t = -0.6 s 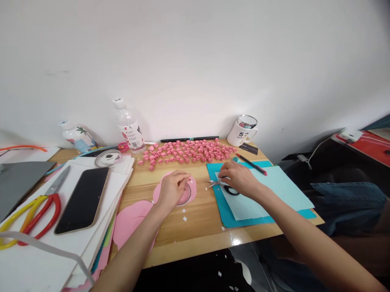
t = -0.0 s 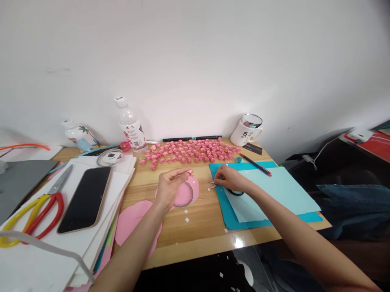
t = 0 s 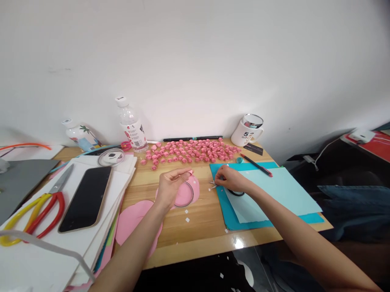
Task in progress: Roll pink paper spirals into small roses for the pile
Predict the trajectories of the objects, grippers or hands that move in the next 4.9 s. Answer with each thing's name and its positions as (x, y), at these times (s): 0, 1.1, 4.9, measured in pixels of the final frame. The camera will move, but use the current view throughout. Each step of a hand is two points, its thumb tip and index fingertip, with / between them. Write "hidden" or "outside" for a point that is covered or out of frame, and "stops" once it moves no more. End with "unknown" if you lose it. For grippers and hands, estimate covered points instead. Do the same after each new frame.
small pink paper rose: (191, 172) (191, 172) (180, 168)
left hand: (192, 174)/(191, 169) (192, 173)/(190, 168) (183, 169)/(180, 164)
right hand: (216, 181)/(218, 184) (194, 173)/(193, 179) unknown

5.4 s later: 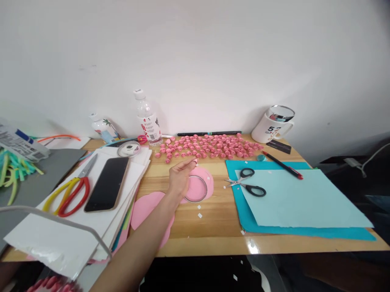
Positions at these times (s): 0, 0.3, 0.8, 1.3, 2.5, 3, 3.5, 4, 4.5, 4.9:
left hand: (197, 162)/(194, 158) (196, 161)/(193, 155) (198, 162)/(197, 157) (200, 163)/(198, 158) (202, 166)/(201, 161) (203, 167)/(201, 162) (201, 166)/(200, 161) (191, 158)/(192, 156) (197, 162)/(198, 160) (198, 162)/(199, 159)

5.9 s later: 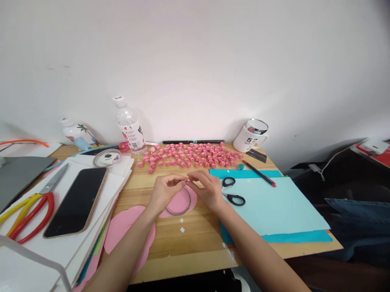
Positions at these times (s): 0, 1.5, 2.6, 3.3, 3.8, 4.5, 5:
small pink paper rose: (186, 178) (184, 175) (155, 169) (151, 171) (151, 171) hidden hidden
thin roll of white tape: (179, 201) (179, 201) (179, 201) (179, 200) (201, 171) (203, 170) (189, 202)
pink paper spiral: (181, 199) (181, 199) (181, 199) (181, 199) (182, 192) (174, 180) (173, 178)
left hand: (189, 183)/(189, 179) (186, 178)/(183, 172) (136, 172)/(123, 164) (175, 171)/(178, 173) (184, 183)/(182, 173) (175, 172)/(172, 165) (160, 164)/(155, 161)
right hand: (190, 179)/(188, 177) (188, 181)/(184, 173) (159, 172)/(157, 172) (186, 192)/(184, 189) (206, 169)/(204, 165) (205, 168)/(204, 164) (190, 189)/(185, 183)

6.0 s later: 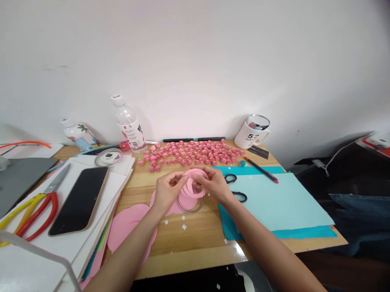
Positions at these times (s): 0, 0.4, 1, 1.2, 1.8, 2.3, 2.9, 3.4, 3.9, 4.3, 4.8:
pink paper spiral: (193, 183) (191, 182) (190, 191) (190, 191) (189, 191) (186, 191) (186, 192) stops
left hand: (188, 176)/(187, 174) (186, 173)/(186, 173) (188, 178)/(188, 179) (187, 177)/(185, 179) (181, 173)/(181, 174) (185, 174)/(184, 177) (190, 177)/(188, 179) stops
right hand: (194, 176)/(192, 169) (194, 177)/(193, 169) (191, 183)/(190, 175) (190, 183)/(189, 176) (189, 184)/(186, 180) (193, 177)/(192, 174) (196, 174)/(194, 172) (195, 181)/(193, 175) (191, 184)/(193, 176) (195, 178)/(194, 172) (194, 180)/(195, 171)

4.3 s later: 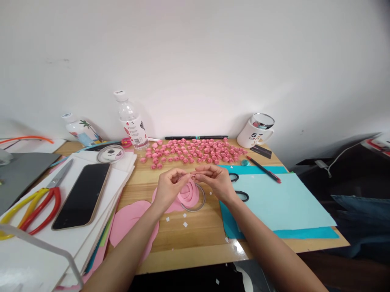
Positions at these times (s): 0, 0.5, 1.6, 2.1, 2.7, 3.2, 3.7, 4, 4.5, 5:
left hand: (192, 175)/(189, 177) (193, 176)/(190, 178) (193, 175)/(190, 179) (192, 175)/(190, 178) (190, 174)/(189, 178) (193, 176)/(191, 179) (191, 174)/(191, 178) (192, 174)/(190, 178) (193, 175)/(192, 179) (195, 179)/(195, 187)
right hand: (197, 176)/(197, 170) (197, 178)/(197, 169) (196, 178)/(196, 166) (195, 179)/(197, 166) (198, 175)/(197, 167) (195, 179)/(197, 167) (195, 182)/(196, 167) (197, 175)/(196, 166) (197, 178)/(198, 166) (193, 186)/(200, 176)

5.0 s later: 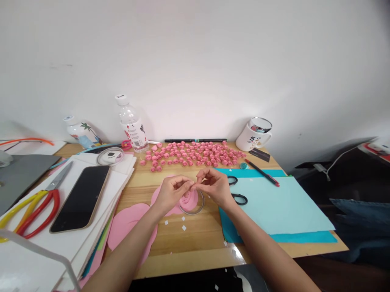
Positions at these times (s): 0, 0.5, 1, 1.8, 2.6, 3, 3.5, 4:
left hand: (194, 182)/(194, 190) (197, 188)/(194, 201) (193, 181)/(192, 191) (192, 179)/(193, 182) (192, 179)/(192, 185) stops
right hand: (193, 189)/(199, 179) (190, 199)/(195, 181) (193, 187)/(195, 181) (197, 175)/(195, 174) stops

